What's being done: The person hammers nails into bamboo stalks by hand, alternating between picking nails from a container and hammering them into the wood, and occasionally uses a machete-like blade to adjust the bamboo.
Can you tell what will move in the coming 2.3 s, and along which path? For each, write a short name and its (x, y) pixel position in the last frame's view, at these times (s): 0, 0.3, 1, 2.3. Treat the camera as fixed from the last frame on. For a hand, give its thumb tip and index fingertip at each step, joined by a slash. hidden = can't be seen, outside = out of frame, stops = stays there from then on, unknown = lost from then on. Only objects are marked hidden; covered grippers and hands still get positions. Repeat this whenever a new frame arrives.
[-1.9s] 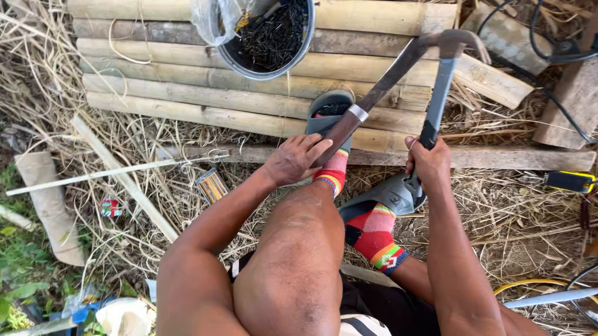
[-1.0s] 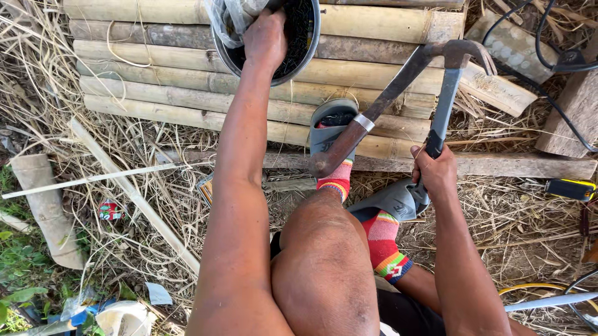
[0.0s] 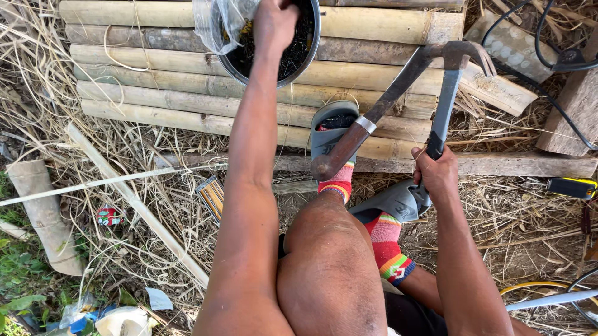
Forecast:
claw hammer with grey and black handle: (445, 105) (446, 105) (449, 110) (459, 88)
left hand: (293, 8)/(290, 3) (355, 13)/(354, 9) (413, 23)/(414, 17) (323, 189)/(332, 159)
right hand: (414, 149)/(423, 155) (415, 148)/(422, 156) (421, 153)/(426, 159) (439, 136)/(447, 144)

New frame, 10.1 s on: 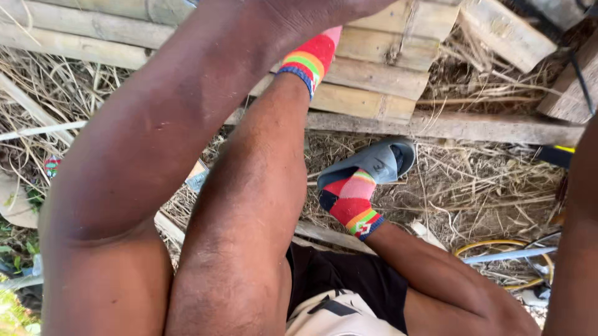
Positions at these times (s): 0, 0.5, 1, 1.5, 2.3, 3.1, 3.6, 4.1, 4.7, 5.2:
claw hammer with grey and black handle: hidden hidden (567, 4) (528, 56) (568, 172) (532, 174) (529, 167) (549, 165) (424, 94) (424, 66)
machete with wooden handle: hidden hidden (435, 4) hidden hidden outside hidden hidden (238, 184) (238, 184)
right hand: (492, 30)/(500, 15) (458, 54)/(462, 43) (558, 53)/(568, 48) (511, 116)/(530, 119) (566, 231)/(582, 240) (528, 217)/(540, 213) (521, 207)/(533, 199) (519, 214)/(542, 214) (397, 133)/(416, 137) (392, 108)/(402, 112)

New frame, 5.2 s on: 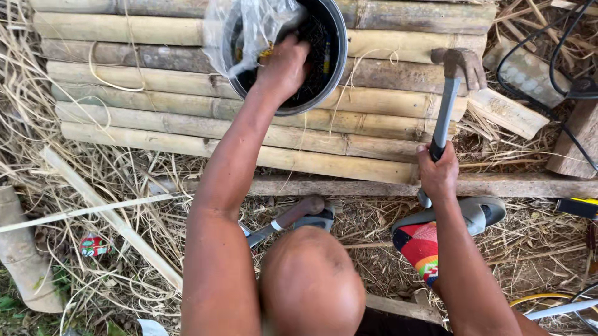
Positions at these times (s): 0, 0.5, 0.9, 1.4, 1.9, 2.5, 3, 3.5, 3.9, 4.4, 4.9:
claw hammer with grey and black handle: (446, 110) (449, 108) (451, 110) (452, 112) (453, 112) (456, 112) (446, 124) (473, 95) (457, 89) (468, 88) (470, 80)
left hand: (298, 60)/(301, 57) (293, 57)/(295, 48) (297, 64)/(298, 54) (309, 64)/(317, 56) (308, 46)/(307, 43) (288, 69)/(292, 66) (429, 42)/(429, 37) (429, 37)/(428, 32) (429, 39)/(430, 31) (424, 43)/(426, 33) (381, 62)/(364, 28)
right hand: (421, 147)/(430, 149) (424, 141)/(430, 145) (427, 142)/(432, 147) (428, 142)/(433, 147) (428, 143)/(433, 148) (432, 143)/(437, 148) (422, 162)/(430, 157) (447, 142)/(462, 138) (441, 135)/(456, 128) (445, 137)/(464, 129) (443, 132)/(458, 132)

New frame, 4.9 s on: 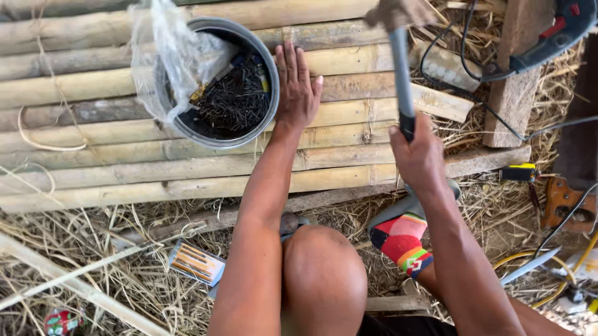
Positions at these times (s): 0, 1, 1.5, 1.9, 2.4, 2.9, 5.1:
claw hammer with grey and black handle: (403, 82) (494, 167) (485, 73) (403, 93) (398, 99) (401, 95) (400, 157)
right hand: (392, 135)/(405, 131) (534, 117)/(513, 132) (446, 124)/(461, 119) (397, 133)/(407, 131) (389, 145)/(399, 144) (390, 138)/(401, 140) (415, 186)/(426, 187)

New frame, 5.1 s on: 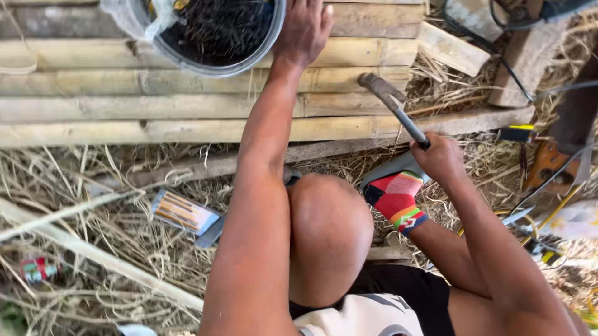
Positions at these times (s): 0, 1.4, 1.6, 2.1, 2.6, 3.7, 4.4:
claw hammer with grey and black handle: (402, 116) (390, 148) (397, 144) (439, 166) (483, 90) (400, 39) (390, 45)
right hand: (413, 148)/(423, 150) (411, 174)/(419, 169) (412, 193)/(426, 179) (487, 203)/(492, 193) (559, 93)/(567, 91) (425, 85)/(432, 78) (418, 93)/(426, 88)

